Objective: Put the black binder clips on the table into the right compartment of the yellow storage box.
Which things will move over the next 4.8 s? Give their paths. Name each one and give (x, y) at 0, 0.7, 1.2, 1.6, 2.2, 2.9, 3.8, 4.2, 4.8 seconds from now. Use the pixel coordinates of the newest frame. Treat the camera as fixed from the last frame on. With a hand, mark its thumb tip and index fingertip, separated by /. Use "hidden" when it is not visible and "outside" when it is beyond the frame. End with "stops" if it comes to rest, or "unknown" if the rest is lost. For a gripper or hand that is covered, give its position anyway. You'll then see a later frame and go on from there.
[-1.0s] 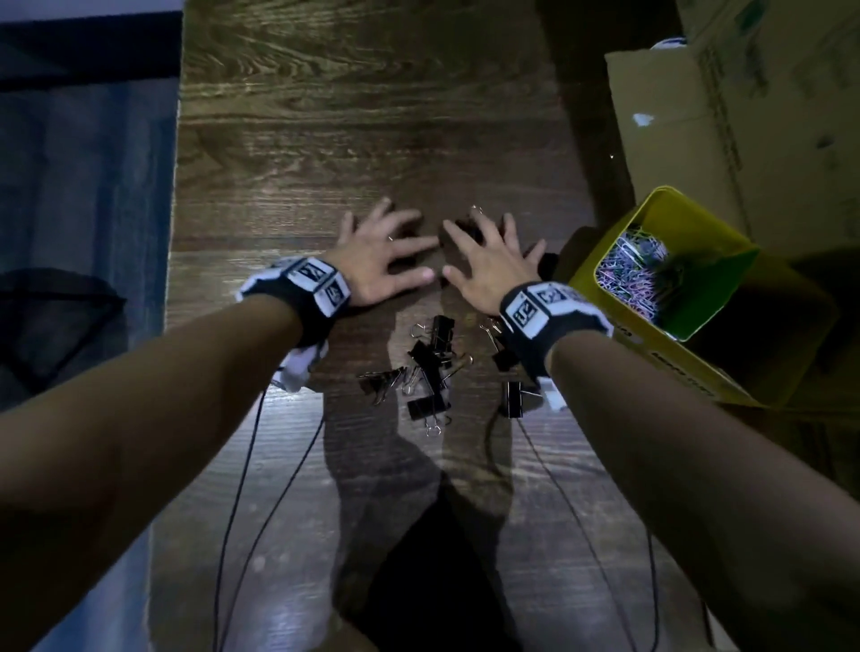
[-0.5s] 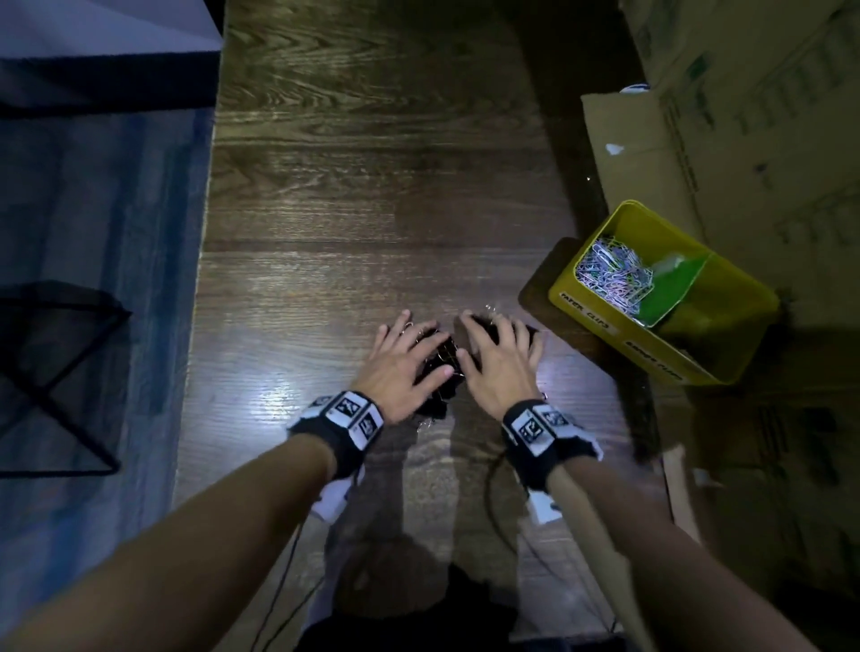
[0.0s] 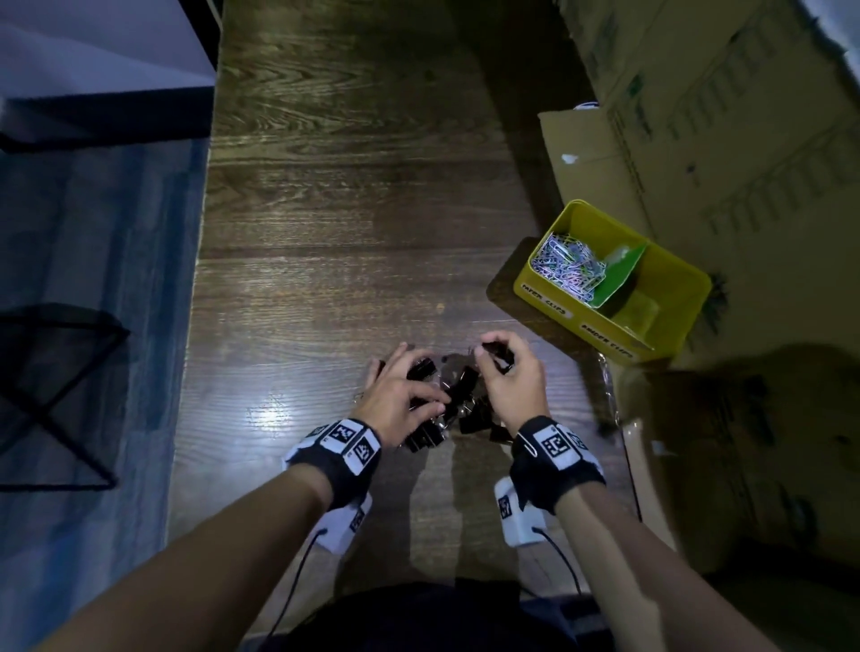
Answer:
yellow storage box: (613, 282) (613, 282) (613, 282) (613, 282) (613, 282) (600, 278) (461, 256) stops
bunch of black binder clips: (421, 368) (417, 341) (422, 350) (425, 356) (613, 269) hidden (487, 278) stops
bunch of black binder clips: (499, 354) (488, 365) (446, 369) (492, 329) (686, 286) (504, 300) stops
bunch of black binder clips: hidden hidden hidden hidden hidden hidden (441, 403) (445, 400) (436, 380)
black binder clip: hidden (509, 435) (509, 435) (509, 435) (509, 435) (509, 435) (508, 435) (551, 402) (532, 388)
left hand: (444, 408)/(451, 400) (414, 345)/(420, 324) (443, 350)/(430, 337) (436, 347)/(429, 347) (642, 239)/(636, 245) (523, 328)/(541, 331) (453, 334)/(460, 322) (460, 418)/(462, 376) (446, 393)/(451, 373)
right hand: (478, 349)/(478, 341) (486, 372)/(484, 350) (448, 377)/(459, 357) (492, 327)/(518, 331) (700, 274)/(685, 275) (657, 330)/(711, 280) (495, 456)/(496, 398) (544, 402)/(533, 387) (514, 412)/(490, 371)

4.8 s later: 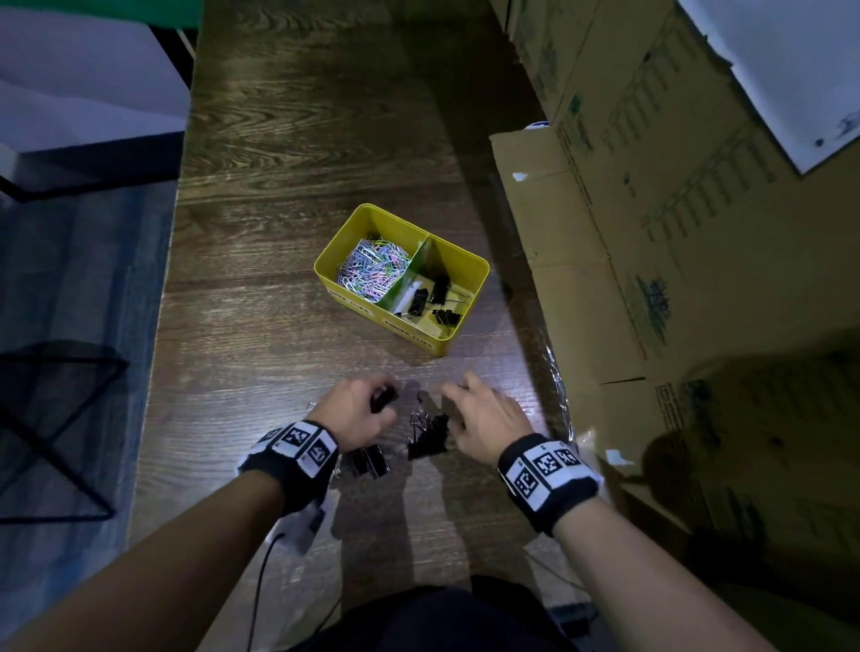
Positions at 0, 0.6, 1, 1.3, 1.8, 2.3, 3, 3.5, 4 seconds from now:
bunch of black binder clips: (383, 398) (311, 360) (403, 274) hidden hidden hidden hidden hidden hidden
black binder clip: (477, 402) (459, 390) (455, 266) hidden hidden hidden hidden hidden hidden
bunch of black binder clips: hidden (344, 403) (344, 403) (344, 403) (344, 403) (337, 387) (326, 439) (283, 390) (413, 271)
bunch of black binder clips: hidden (419, 432) (419, 432) (419, 432) (419, 432) (429, 426) (375, 452) (430, 391) (455, 270)
left hand: (391, 411)/(399, 391) (315, 342)/(340, 339) (407, 253)/(418, 255) (436, 231)/(444, 249) (326, 351)/(333, 349) (352, 395)/(348, 380) (325, 452)/(343, 422) (291, 381)/(298, 374) (431, 241)/(434, 255)
right hand: (460, 426)/(437, 387) (460, 397)/(467, 406) (458, 266)/(465, 282) (422, 249)/(427, 276) (394, 396)/(397, 373) (417, 429)/(413, 411) (373, 475)/(365, 435) (429, 375)/(413, 376) (446, 233)/(437, 246)

